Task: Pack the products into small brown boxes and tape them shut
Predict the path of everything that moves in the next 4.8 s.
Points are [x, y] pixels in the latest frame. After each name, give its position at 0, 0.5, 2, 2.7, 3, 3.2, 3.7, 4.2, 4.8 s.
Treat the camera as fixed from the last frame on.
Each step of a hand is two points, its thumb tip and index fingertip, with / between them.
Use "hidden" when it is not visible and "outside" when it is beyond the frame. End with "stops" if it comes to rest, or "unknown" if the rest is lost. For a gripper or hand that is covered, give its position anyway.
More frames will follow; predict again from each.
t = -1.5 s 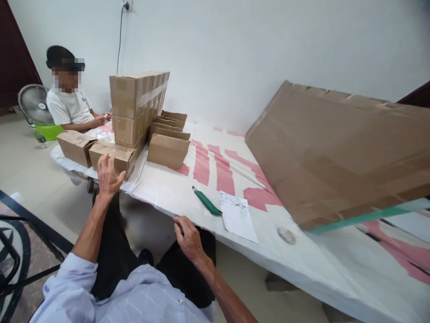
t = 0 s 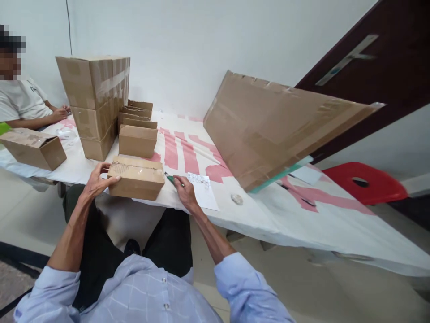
small brown cardboard box: [136, 178] [142, 183] [148, 189] [149, 191] [150, 190] [149, 190] [148, 185] [147, 186] [161, 188]
green utility knife: [172, 180] [172, 180] [182, 186] [164, 180] [159, 178] [156, 177] [202, 158] [182, 190] [182, 190]
left hand: [118, 177]/[110, 165] [125, 194]/[116, 169] [131, 209]/[125, 183] [132, 209]/[126, 184] [131, 209]/[126, 183] [131, 208]/[127, 183] [130, 205]/[124, 174] [135, 202]/[125, 170] [146, 218]/[132, 176]
right hand: [175, 179]/[171, 177] [168, 181]/[167, 175] [185, 189]/[185, 189] [172, 179]/[174, 180] [163, 179]/[166, 181] [158, 178]/[162, 178] [202, 164]/[201, 164] [177, 178]/[172, 174] [177, 171]/[181, 183]

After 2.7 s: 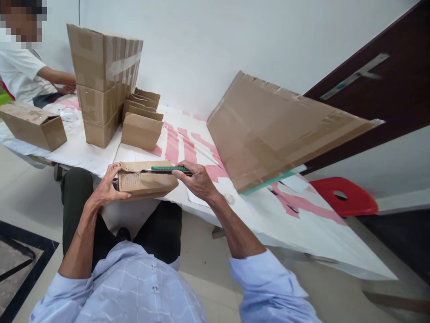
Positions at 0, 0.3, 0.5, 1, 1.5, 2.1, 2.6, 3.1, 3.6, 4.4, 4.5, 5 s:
small brown cardboard box: [146, 181] [146, 180] [146, 181] [146, 176] [148, 176] [155, 180] [159, 179] [161, 175] stops
green utility knife: [167, 170] [162, 168] [158, 166] [205, 153] [182, 177] stops
small white sticker: hidden hidden hidden hidden hidden [136, 185] [143, 180] [150, 180] hidden hidden hidden [152, 173]
left hand: [130, 195]/[127, 171] [130, 195]/[126, 170] [130, 195]/[127, 169] [129, 192]/[126, 161] [133, 189]/[126, 157] [143, 205]/[133, 163] [145, 202]/[139, 168] [150, 201]/[145, 166] [152, 201]/[146, 167] [153, 202]/[146, 167] [153, 202]/[147, 167] [149, 201]/[145, 165]
right hand: [173, 169]/[175, 171] [165, 169]/[167, 171] [160, 167]/[163, 169] [204, 159]/[202, 159] [178, 170]/[172, 166] [179, 163]/[181, 176] [187, 161]/[188, 175] [150, 174]/[149, 177] [151, 174]/[150, 175] [151, 171]/[149, 173] stops

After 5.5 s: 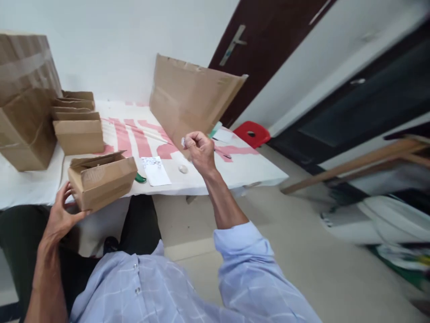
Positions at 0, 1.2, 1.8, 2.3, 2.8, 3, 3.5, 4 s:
small brown cardboard box: [103, 180] [98, 177] [99, 179] [100, 179] [101, 179] [100, 182] [105, 186] [97, 199]
small white sticker: [183, 142] [187, 163] [164, 161] [158, 161] [157, 161] hidden hidden hidden
left hand: [91, 209]/[70, 179] [93, 207]/[77, 186] [94, 210]/[77, 185] [95, 209]/[77, 183] [95, 209]/[77, 183] [94, 210]/[77, 184] [93, 206]/[79, 179] [84, 225]/[68, 187]
right hand: [184, 138]/[185, 143] [189, 162]/[188, 163] [165, 162]/[164, 163] [159, 163]/[158, 165] [158, 164]/[157, 163] [158, 164]/[157, 166] [137, 167]/[134, 169] [133, 198]/[128, 206]

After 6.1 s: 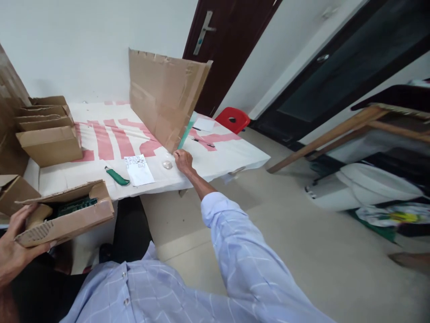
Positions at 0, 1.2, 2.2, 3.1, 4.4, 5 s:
small brown cardboard box: [66, 215] [57, 212] [64, 210] [73, 215] [67, 201] [73, 197]
green lidded jar: [73, 206] hidden [64, 206] [80, 218] [71, 195] [52, 158]
left hand: [51, 235]/[37, 205] [45, 235]/[17, 213] [54, 238]/[27, 210] [65, 250]/[34, 211] [49, 234]/[22, 180] [61, 211]/[34, 179]
right hand: [174, 154]/[172, 157] [164, 161]/[162, 162] [145, 160]/[142, 161] [90, 226]/[74, 212] [80, 213]/[59, 180] [47, 189]/[55, 130]

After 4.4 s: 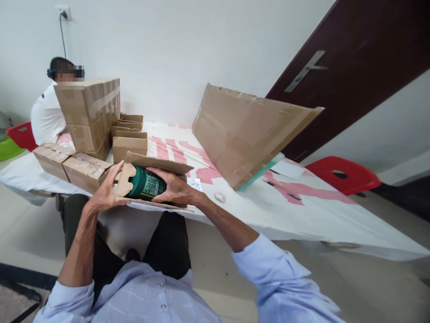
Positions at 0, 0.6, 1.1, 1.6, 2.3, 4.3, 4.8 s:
small brown cardboard box: [149, 187] [143, 187] [147, 185] [147, 185] [147, 185] hidden [160, 169]
green lidded jar: [147, 184] [163, 150] [151, 137] [142, 141] [143, 108] [145, 126] [166, 118]
left hand: [133, 204]/[125, 161] [134, 193]/[121, 163] [148, 165]/[133, 131] [143, 157]/[133, 137] [148, 143]/[126, 112] [142, 134]/[138, 134] [152, 170]/[154, 168]
right hand: [152, 200]/[143, 170] [162, 171]/[165, 134] [153, 140]/[149, 131] [146, 135]/[138, 135] [146, 149]/[149, 119] unknown

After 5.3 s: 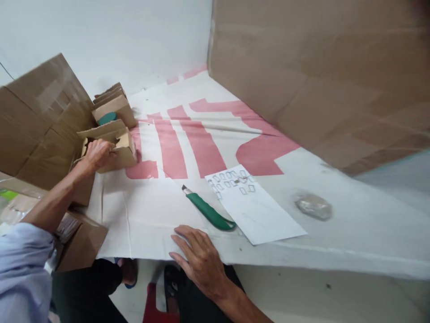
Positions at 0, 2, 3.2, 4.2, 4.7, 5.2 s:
small brown cardboard box: hidden [50, 268] outside outside outside outside
left hand: [114, 159]/[113, 157] [46, 235]/[45, 227] [114, 297]/[94, 239] outside/[117, 285] outside/[112, 289] outside/[112, 289]
right hand: [176, 246]/[172, 239] [170, 257]/[167, 243] [182, 265]/[176, 234] outside [128, 313]/[129, 299] [131, 308]/[133, 300]

